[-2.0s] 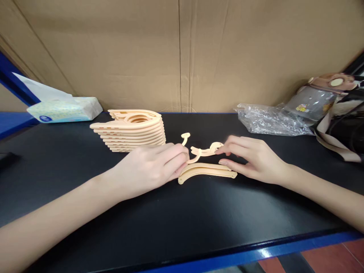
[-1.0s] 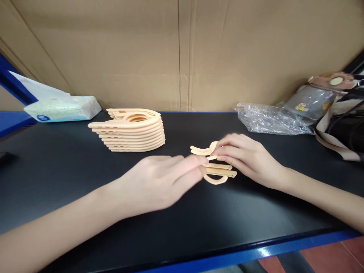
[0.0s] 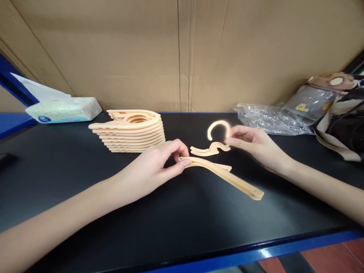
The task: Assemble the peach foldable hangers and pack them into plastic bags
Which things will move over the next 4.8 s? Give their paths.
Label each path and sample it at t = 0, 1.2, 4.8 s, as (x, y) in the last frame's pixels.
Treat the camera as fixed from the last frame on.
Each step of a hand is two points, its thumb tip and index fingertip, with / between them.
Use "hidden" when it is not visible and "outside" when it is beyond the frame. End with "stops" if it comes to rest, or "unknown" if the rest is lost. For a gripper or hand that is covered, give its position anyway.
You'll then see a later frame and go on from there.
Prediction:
peach hanger hook: (223, 124) (221, 126) (210, 129)
peach hanger arm: (222, 174) (181, 153) (187, 150)
left hand: (190, 161)/(185, 163) (184, 154)/(180, 162) (231, 222)/(227, 208)
right hand: (225, 141)/(229, 144) (225, 138)/(221, 137) (214, 151)/(210, 153)

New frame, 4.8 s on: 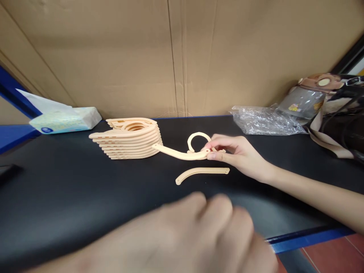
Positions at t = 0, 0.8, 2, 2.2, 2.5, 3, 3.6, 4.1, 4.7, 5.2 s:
peach hanger hook: (202, 135) hidden (218, 130) (218, 131) (215, 133) (216, 132) (214, 133) (214, 135) stops
peach hanger arm: (182, 155) (216, 146) (180, 163) (182, 165) (176, 162) stops
left hand: (223, 223)/(220, 210) (217, 143)/(210, 139) (194, 171)/(191, 174) (196, 173)/(193, 174) (193, 167)/(190, 167) (188, 167)/(190, 167) (190, 166)/(194, 163) (191, 166)/(195, 161) stops
right hand: (206, 156)/(204, 157) (215, 144)/(210, 144) (211, 153)/(208, 146) (209, 154)/(207, 150) (208, 157)/(207, 151) (210, 153)/(208, 148) (209, 152)/(205, 149) (208, 153)/(206, 153) (206, 155)/(205, 155) (205, 155)/(205, 157)

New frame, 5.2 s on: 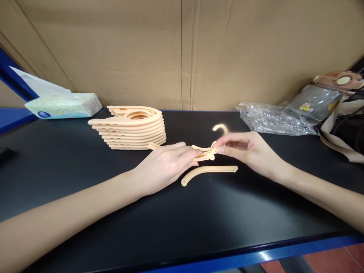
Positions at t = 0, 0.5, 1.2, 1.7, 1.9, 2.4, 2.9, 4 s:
peach hanger hook: (225, 129) (226, 127) (227, 126) (227, 128) (226, 130) (224, 132) (204, 127) (194, 132)
peach hanger arm: (182, 155) (182, 155) (184, 155) (183, 155) (184, 155) (176, 157) (179, 167) (169, 171)
peach hanger arm: (209, 168) (209, 168) (209, 168) (209, 168) (209, 168) (209, 168) (205, 169) (215, 162)
left hand: (199, 162)/(201, 157) (198, 161)/(201, 156) (200, 161)/(199, 158) (200, 161)/(197, 160) (200, 161)/(197, 160) (195, 160)/(200, 156) (199, 152)/(197, 160) (192, 149)/(196, 156)
right hand: (214, 149)/(213, 151) (216, 147)/(214, 149) (218, 146)/(214, 151) (217, 148)/(214, 152) (217, 149)/(214, 154) (214, 156)/(206, 153) (211, 170)/(212, 173) (209, 168)/(216, 168)

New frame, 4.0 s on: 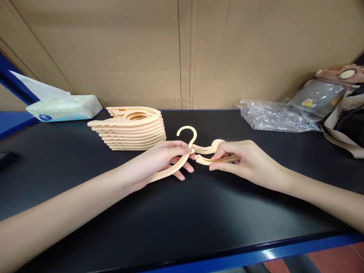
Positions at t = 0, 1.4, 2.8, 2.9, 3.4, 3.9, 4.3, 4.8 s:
peach hanger hook: (193, 131) (198, 131) (206, 136) (206, 137) stops
peach hanger arm: (169, 171) (172, 173) (177, 176) (177, 176) (179, 176) (173, 168) (174, 167) (178, 166)
peach hanger arm: (216, 161) (217, 161) (219, 171) (219, 171) (219, 168) (221, 148) (218, 139) (215, 139)
left hand: (192, 148)/(196, 156) (198, 153)/(203, 155) (203, 159)/(208, 163) (203, 160)/(209, 163) (203, 161)/(202, 177) (208, 165)/(196, 172) (205, 164)/(195, 171) (208, 172)/(197, 172)
right hand: (210, 168)/(216, 167) (213, 165)/(211, 163) (209, 174)/(225, 179) (210, 175)/(225, 179) (211, 172)/(226, 176) (216, 159)/(219, 152) (218, 156)/(211, 150) (214, 161)/(207, 152)

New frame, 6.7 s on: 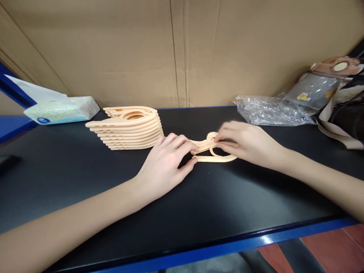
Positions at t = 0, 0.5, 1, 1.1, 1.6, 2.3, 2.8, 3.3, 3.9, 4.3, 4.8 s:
small peach hanger extension: (204, 144) (204, 144) (206, 144) (206, 144) (205, 144) (205, 143) (206, 150) (205, 148) (205, 148) (205, 148) (200, 158)
left hand: (194, 157)/(196, 155) (196, 158)/(198, 155) (195, 157)/(202, 154) (195, 156)/(201, 154) (194, 156)/(197, 154) (199, 163)/(200, 155) (199, 164)/(202, 154) (196, 157)/(199, 152) (194, 155)/(195, 158) (196, 157)/(197, 155) (206, 162)/(200, 156)
right hand: (220, 141)/(218, 144) (223, 137)/(222, 139) (223, 138)/(220, 140) (222, 138)/(221, 140) (221, 140)/(221, 140) (219, 139)/(217, 140) (214, 146)/(216, 149) (215, 145)/(217, 147) (215, 145)/(216, 148) (215, 144)/(217, 147) (212, 155)/(213, 155)

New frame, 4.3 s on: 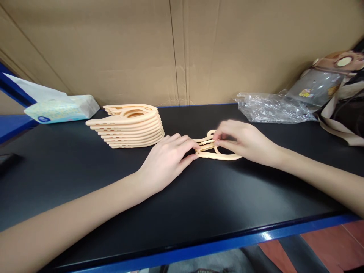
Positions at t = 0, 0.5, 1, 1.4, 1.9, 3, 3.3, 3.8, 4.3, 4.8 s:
peach hanger hook: (217, 151) (216, 149) (215, 147) (214, 146) (216, 134) (217, 133) (217, 133) (216, 136) (214, 138) (214, 139)
peach hanger arm: (220, 143) (216, 145) (211, 146) (215, 139) (222, 127) (222, 125) (222, 123) (221, 126) (219, 132) (219, 133)
small peach hanger extension: (206, 145) (202, 155) (191, 142) (189, 138) (186, 140) (193, 150) (191, 154) (191, 158) (193, 162) hidden
left hand: (197, 155)/(198, 153) (207, 159)/(202, 154) (195, 146)/(191, 154) (192, 141)/(191, 151) (188, 142)/(182, 155) (195, 149)/(189, 160) (201, 160)/(187, 163) (202, 162)/(186, 163) stops
right hand: (216, 141)/(218, 145) (213, 152)/(214, 152) (210, 163)/(215, 162) (212, 165)/(220, 164) (213, 156)/(215, 155) (211, 155)/(209, 150) (211, 158)/(207, 153) (211, 160)/(210, 157) (212, 161)/(210, 161) (213, 162)/(210, 164)

